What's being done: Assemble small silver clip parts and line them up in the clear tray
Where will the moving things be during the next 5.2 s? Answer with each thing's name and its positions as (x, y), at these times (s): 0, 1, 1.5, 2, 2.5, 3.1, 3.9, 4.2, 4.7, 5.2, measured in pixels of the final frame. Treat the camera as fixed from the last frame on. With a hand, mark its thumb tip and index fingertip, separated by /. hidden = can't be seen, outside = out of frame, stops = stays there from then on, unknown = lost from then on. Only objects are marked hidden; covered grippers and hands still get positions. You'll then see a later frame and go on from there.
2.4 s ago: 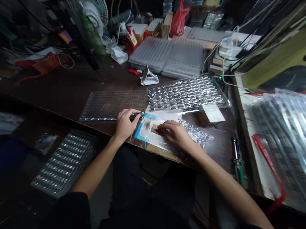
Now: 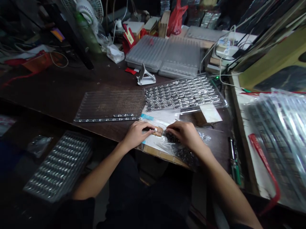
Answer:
small silver clip: (155, 130) (148, 127) (163, 130) (161, 127) (134, 110) (136, 115) stops
small silver clip: hidden hidden hidden hidden hidden hidden (171, 112) (154, 128) (155, 129) (156, 130)
left hand: (154, 130)/(154, 129) (149, 126)/(150, 124) (160, 130)/(160, 130) (156, 130)/(156, 127) (131, 111)/(132, 109) (135, 112)/(135, 112) (168, 113)/(169, 112) (153, 127)/(154, 126) (155, 130)/(155, 129) (155, 130)/(156, 130)
right hand: (167, 129)/(166, 129) (157, 134)/(153, 132) (169, 134)/(169, 135) (166, 129)/(164, 127) (158, 132)/(155, 134) (171, 133)/(170, 131) (172, 129)/(166, 128) (169, 130)/(166, 130) (168, 129)/(164, 129) (166, 130)/(162, 129)

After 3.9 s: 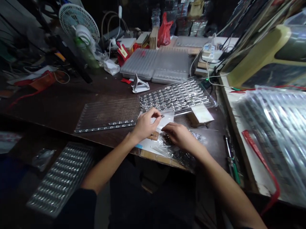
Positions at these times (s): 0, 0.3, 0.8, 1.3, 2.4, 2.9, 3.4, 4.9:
small silver clip: (162, 116) (148, 132) (150, 134) (150, 134) (151, 131) (155, 133) (142, 127) (133, 121)
left hand: (159, 117)/(160, 116) (147, 132)/(148, 131) (149, 134)/(150, 133) (150, 135)/(151, 134) (150, 132)/(151, 131) (154, 134)/(155, 133) (139, 127)/(141, 125) (174, 110)/(175, 108)
right hand: (165, 132)/(161, 132) (163, 133)/(160, 133) (162, 132)/(159, 132) (161, 133)/(157, 133) (161, 135)/(160, 132) (164, 134)/(162, 134) (156, 133)/(152, 133) (166, 138)/(161, 137)

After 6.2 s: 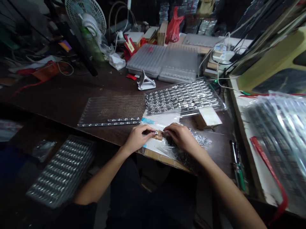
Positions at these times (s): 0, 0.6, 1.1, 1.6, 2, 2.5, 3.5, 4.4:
small silver clip: (156, 132) (158, 132) (152, 127) (150, 128) (152, 126) (162, 131) (160, 132) (139, 116)
left hand: (155, 132)/(155, 131) (156, 133)/(157, 130) (149, 128)/(152, 127) (149, 128)/(150, 126) (152, 126)/(152, 125) (159, 131)/(159, 131) (158, 131)/(158, 133) (138, 116)/(138, 117)

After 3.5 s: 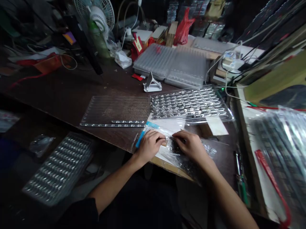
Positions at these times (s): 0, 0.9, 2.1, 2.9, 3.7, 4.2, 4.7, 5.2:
small silver clip: (165, 139) (145, 120) (141, 122) stops
small silver clip: hidden hidden (192, 112) (160, 135) (155, 133) (156, 135) (165, 139) (165, 139)
left hand: (164, 138)/(163, 139) (144, 120)/(143, 121) (192, 115)/(194, 115) (161, 134)/(161, 133) (156, 135)/(156, 135) (155, 135)/(155, 134) (165, 140)/(165, 138) (162, 138)/(163, 137)
right hand: (175, 138)/(171, 137) (163, 143)/(160, 142) (176, 144)/(174, 144) (176, 139)/(173, 139) (164, 139)/(161, 138) (162, 143)/(158, 140) (173, 145)/(172, 144) (171, 138)/(168, 138)

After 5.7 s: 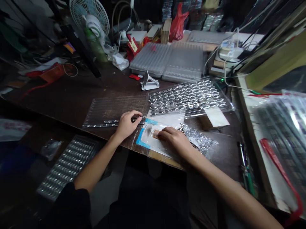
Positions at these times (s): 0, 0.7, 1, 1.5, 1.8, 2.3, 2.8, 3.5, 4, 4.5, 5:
small silver clip: hidden hidden hidden (208, 106) (178, 116) (160, 135) (160, 134) (164, 132) (165, 134) (152, 125) (141, 118)
left hand: (140, 117)/(142, 115) (137, 117)/(139, 118) (163, 113)/(165, 113) (208, 106)/(207, 105) (178, 117)/(179, 117) (160, 134)/(159, 133) (158, 135)/(158, 134) (162, 133)/(161, 131) (163, 135)/(163, 134) (150, 125)/(150, 124) (141, 118)/(143, 117)
right hand: (162, 137)/(159, 136) (174, 137)/(172, 134) (176, 138)/(174, 139) (182, 138)/(178, 137) (179, 132)/(173, 132) (172, 131)/(169, 132) (167, 134)/(162, 134) (172, 139)/(171, 137) (171, 138)/(169, 139) (164, 133)/(161, 134) (163, 136)/(158, 132)

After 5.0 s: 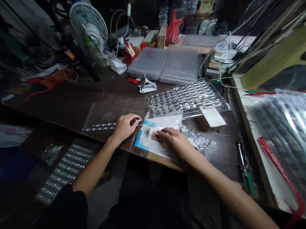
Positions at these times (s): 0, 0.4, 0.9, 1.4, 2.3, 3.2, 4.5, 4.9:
small silver clip: hidden hidden (202, 108) (208, 106) (158, 137) (163, 136) (140, 121) (143, 121)
left hand: (139, 121)/(141, 119) (137, 120)/(139, 120) (198, 109)/(202, 109) (207, 107)/(207, 106) (156, 137)/(158, 136) (162, 136)/(162, 134) (137, 120)/(139, 120) (140, 122)/(142, 121)
right hand: (161, 138)/(157, 134) (173, 142)/(172, 138) (174, 142)/(171, 140) (173, 141)/(173, 141) (168, 136)/(162, 137) (174, 140)/(173, 137) (158, 140)/(154, 139) (161, 139)/(158, 138)

